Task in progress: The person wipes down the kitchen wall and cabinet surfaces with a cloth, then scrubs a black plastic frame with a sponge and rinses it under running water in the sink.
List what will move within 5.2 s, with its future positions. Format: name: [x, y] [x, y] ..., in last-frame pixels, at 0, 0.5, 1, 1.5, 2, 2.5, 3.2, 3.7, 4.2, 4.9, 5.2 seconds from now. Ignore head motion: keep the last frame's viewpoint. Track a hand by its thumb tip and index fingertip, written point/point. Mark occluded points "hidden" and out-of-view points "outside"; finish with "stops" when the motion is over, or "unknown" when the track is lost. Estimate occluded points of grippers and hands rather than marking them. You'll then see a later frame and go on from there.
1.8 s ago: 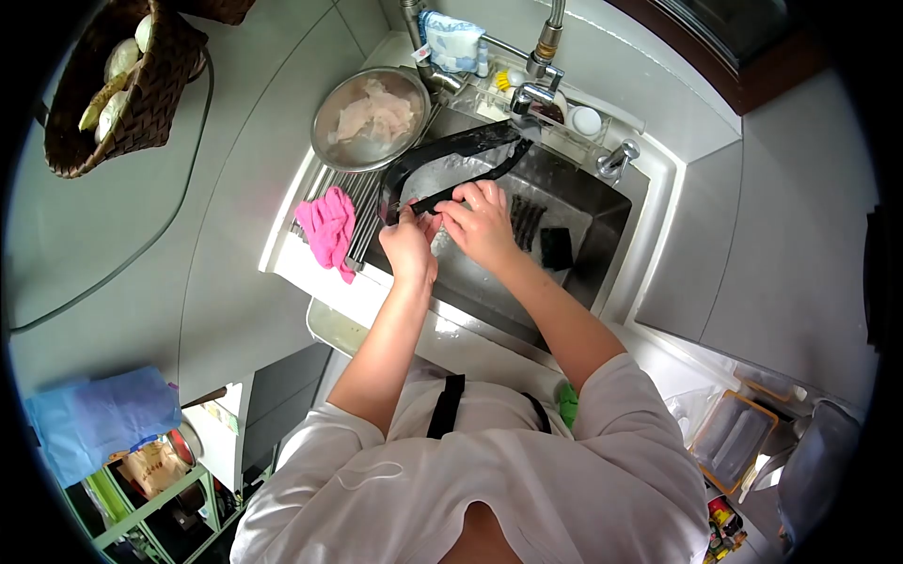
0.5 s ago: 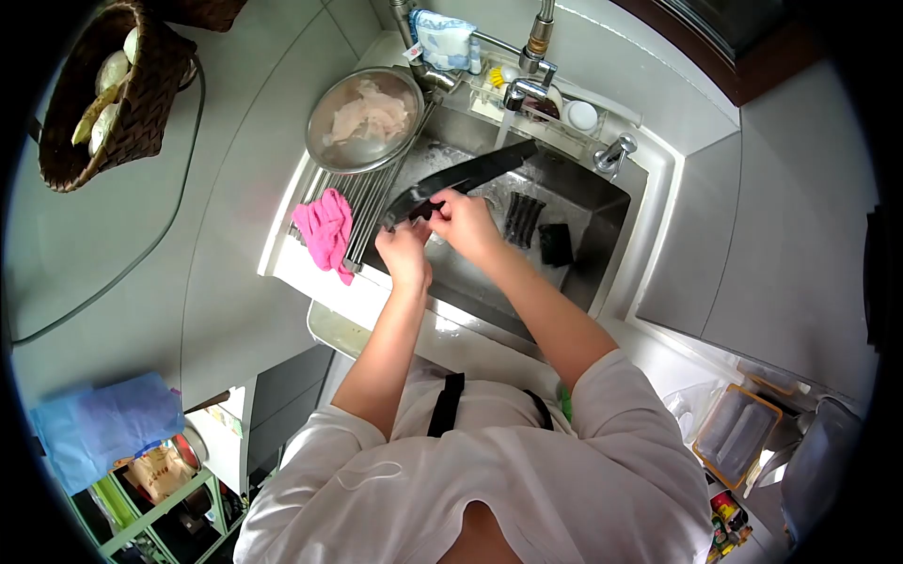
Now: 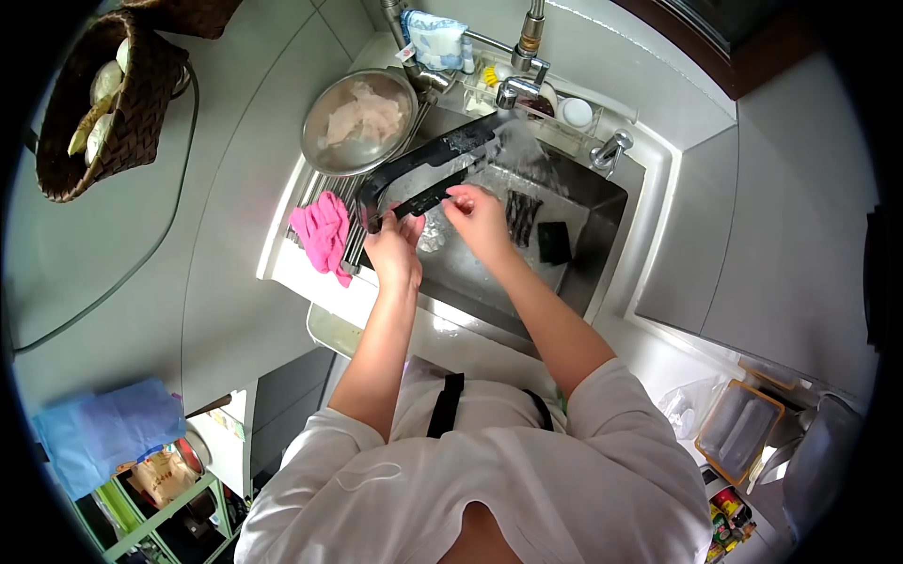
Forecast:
black plastic frame: [435, 169] [439, 174] [435, 165] [424, 167] [433, 172] [473, 222] [504, 169] [505, 163] [503, 167] [489, 166] [492, 161]
left hand: [387, 209]/[396, 204] [385, 211]/[394, 205] [384, 205]/[394, 198] [375, 208]/[386, 201] [391, 217]/[401, 214] [415, 207]/[421, 211] [476, 176]/[482, 169] [484, 165]/[484, 165] [476, 170]/[482, 172] [466, 161]/[472, 162] [465, 162]/[471, 162]
right hand: [446, 204]/[450, 195] [453, 207]/[450, 199] [472, 190]/[472, 184] [453, 198]/[453, 190] [487, 202]/[495, 191] [506, 188]/[503, 187] [498, 187]/[485, 190] [503, 174]/[494, 181] [479, 166]/[475, 184] [483, 177]/[476, 172] [480, 172]/[472, 178]

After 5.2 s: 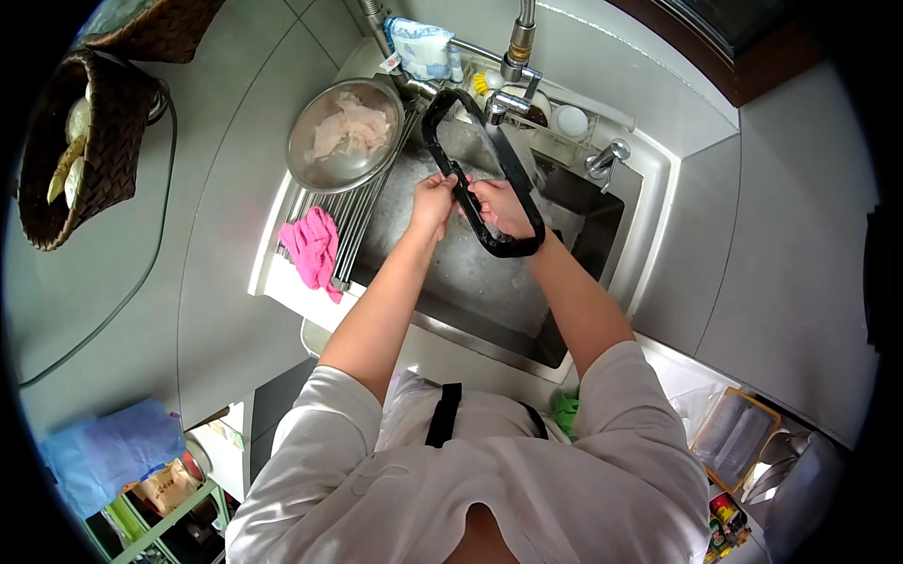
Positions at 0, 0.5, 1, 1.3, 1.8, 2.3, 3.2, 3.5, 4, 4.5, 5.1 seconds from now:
black plastic frame: [483, 173] [487, 183] [475, 180] [479, 179] [479, 179] [477, 169] [508, 177] [529, 212] [510, 232] [467, 207] [560, 183]
left hand: [454, 175]/[461, 175] [459, 172]/[466, 172] [449, 166]/[458, 165] [449, 166]/[458, 164] [450, 168]/[459, 167] [447, 165]/[456, 165] [481, 167]/[485, 167] [501, 162]/[511, 187] [484, 166]/[489, 162] [423, 161]/[431, 163] [494, 168]/[491, 179]
right hand: [470, 186]/[462, 192] [474, 196]/[470, 189] [481, 190]/[470, 190] [470, 191]/[465, 193] [473, 185]/[469, 188] [473, 192]/[471, 198] [582, 183]/[547, 186] [565, 194]/[557, 207] [540, 206]/[537, 224] [481, 130]/[488, 158] [656, 213]/[625, 227]

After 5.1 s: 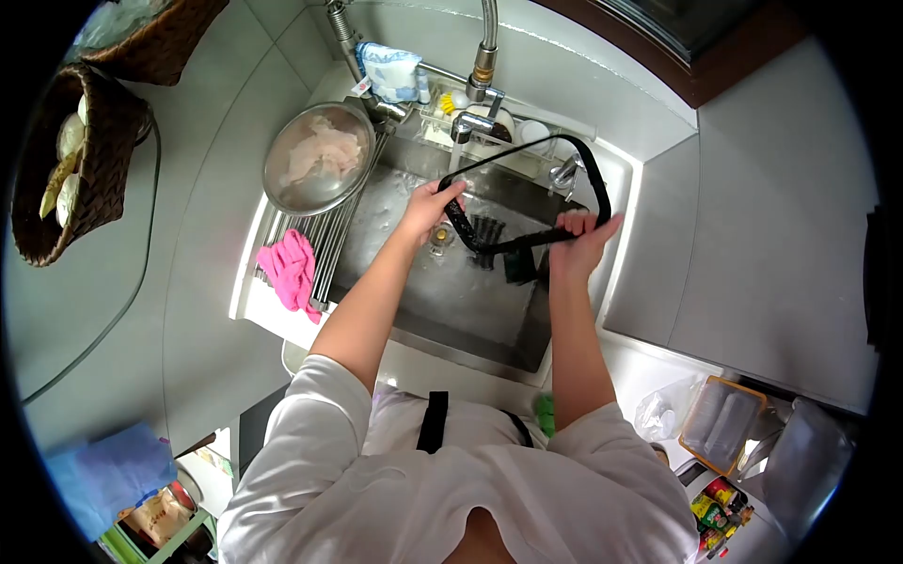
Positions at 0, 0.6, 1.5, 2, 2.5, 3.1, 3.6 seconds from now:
black plastic frame: [525, 195] [500, 208] [389, 239] [398, 266] [410, 228] [454, 262] [466, 259]
left hand: [461, 184]/[460, 195] [438, 177]/[444, 197] [388, 255]/[369, 258] [394, 288]/[382, 267] [370, 246]/[371, 234] [372, 272]/[385, 253] [390, 265]/[394, 244]
right hand: [619, 215]/[590, 231] [549, 246]/[545, 237] [434, 191]/[437, 184] [375, 109]/[389, 102] [465, 235]/[480, 211] [533, 263]/[530, 245] [548, 268]/[544, 244]

